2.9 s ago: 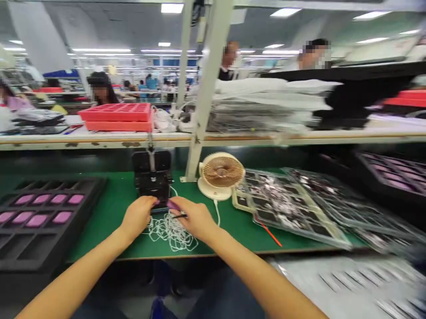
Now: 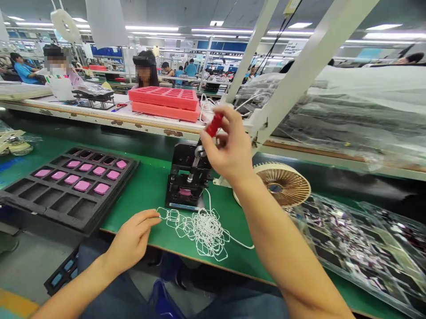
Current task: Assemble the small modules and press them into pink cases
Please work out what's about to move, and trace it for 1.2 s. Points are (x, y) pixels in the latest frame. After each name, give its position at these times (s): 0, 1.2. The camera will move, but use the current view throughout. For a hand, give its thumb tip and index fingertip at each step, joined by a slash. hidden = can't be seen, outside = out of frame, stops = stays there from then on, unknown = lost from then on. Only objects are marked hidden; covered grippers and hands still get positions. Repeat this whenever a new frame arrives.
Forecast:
right hand: (203, 132)/(208, 111) (305, 276)/(266, 262)

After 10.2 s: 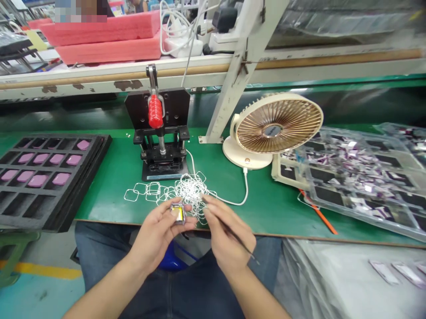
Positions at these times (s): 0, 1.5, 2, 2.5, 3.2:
pink case with yellow module: (178, 214) hidden (151, 222) (148, 201) (146, 204)
black tweezers: (233, 235) (422, 190) hidden hidden (179, 231)
right hand: (205, 212)/(204, 208) (401, 177)/(409, 188) unknown

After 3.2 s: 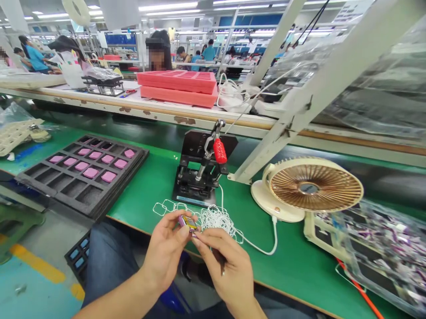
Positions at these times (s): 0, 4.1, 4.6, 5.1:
pink case with yellow module: (187, 222) hidden hidden (181, 285)
small pink back cover: (195, 232) hidden hidden (197, 281)

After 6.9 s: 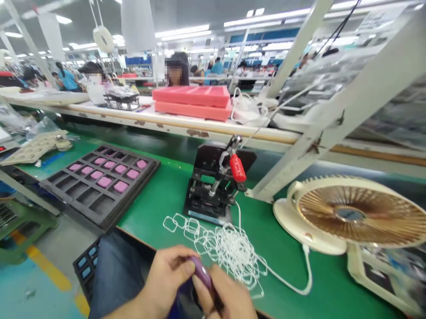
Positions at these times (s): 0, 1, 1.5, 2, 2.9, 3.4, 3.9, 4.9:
pink case: hidden hidden hidden (206, 201) (233, 238) (128, 157) stops
pink case with yellow module: (201, 271) (192, 244) (209, 212) (178, 218) hidden hidden hidden hidden
black tweezers: (217, 300) (232, 257) (240, 187) (226, 235) (250, 267) hidden hidden hidden
press lever with red handle: (237, 168) (237, 168) (236, 168) (233, 117) stops
left hand: (196, 261)/(198, 256) (184, 241)/(197, 239) (207, 218)/(213, 215) (179, 217)/(184, 210) (207, 211)/(216, 204) (214, 211)/(215, 201) (212, 213)/(217, 202) (128, 157)/(124, 151)
right hand: (197, 277)/(200, 290) (211, 236)/(221, 262) (230, 173)/(223, 162) (220, 208)/(216, 210) (235, 251)/(232, 230) (126, 161)/(131, 158) (165, 136)/(172, 146) (254, 195)/(257, 180)

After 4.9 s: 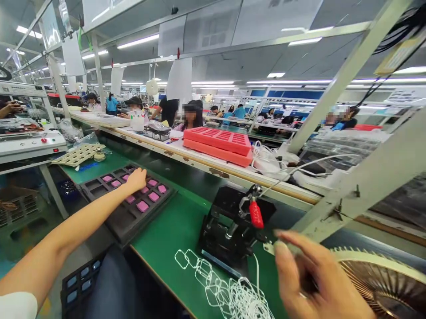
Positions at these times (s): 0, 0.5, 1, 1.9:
pink case with yellow module: hidden hidden (167, 222) (206, 305)
left hand: (152, 180)/(150, 173) (156, 171)/(155, 169) (170, 222)/(171, 215) (218, 309)/(216, 291)

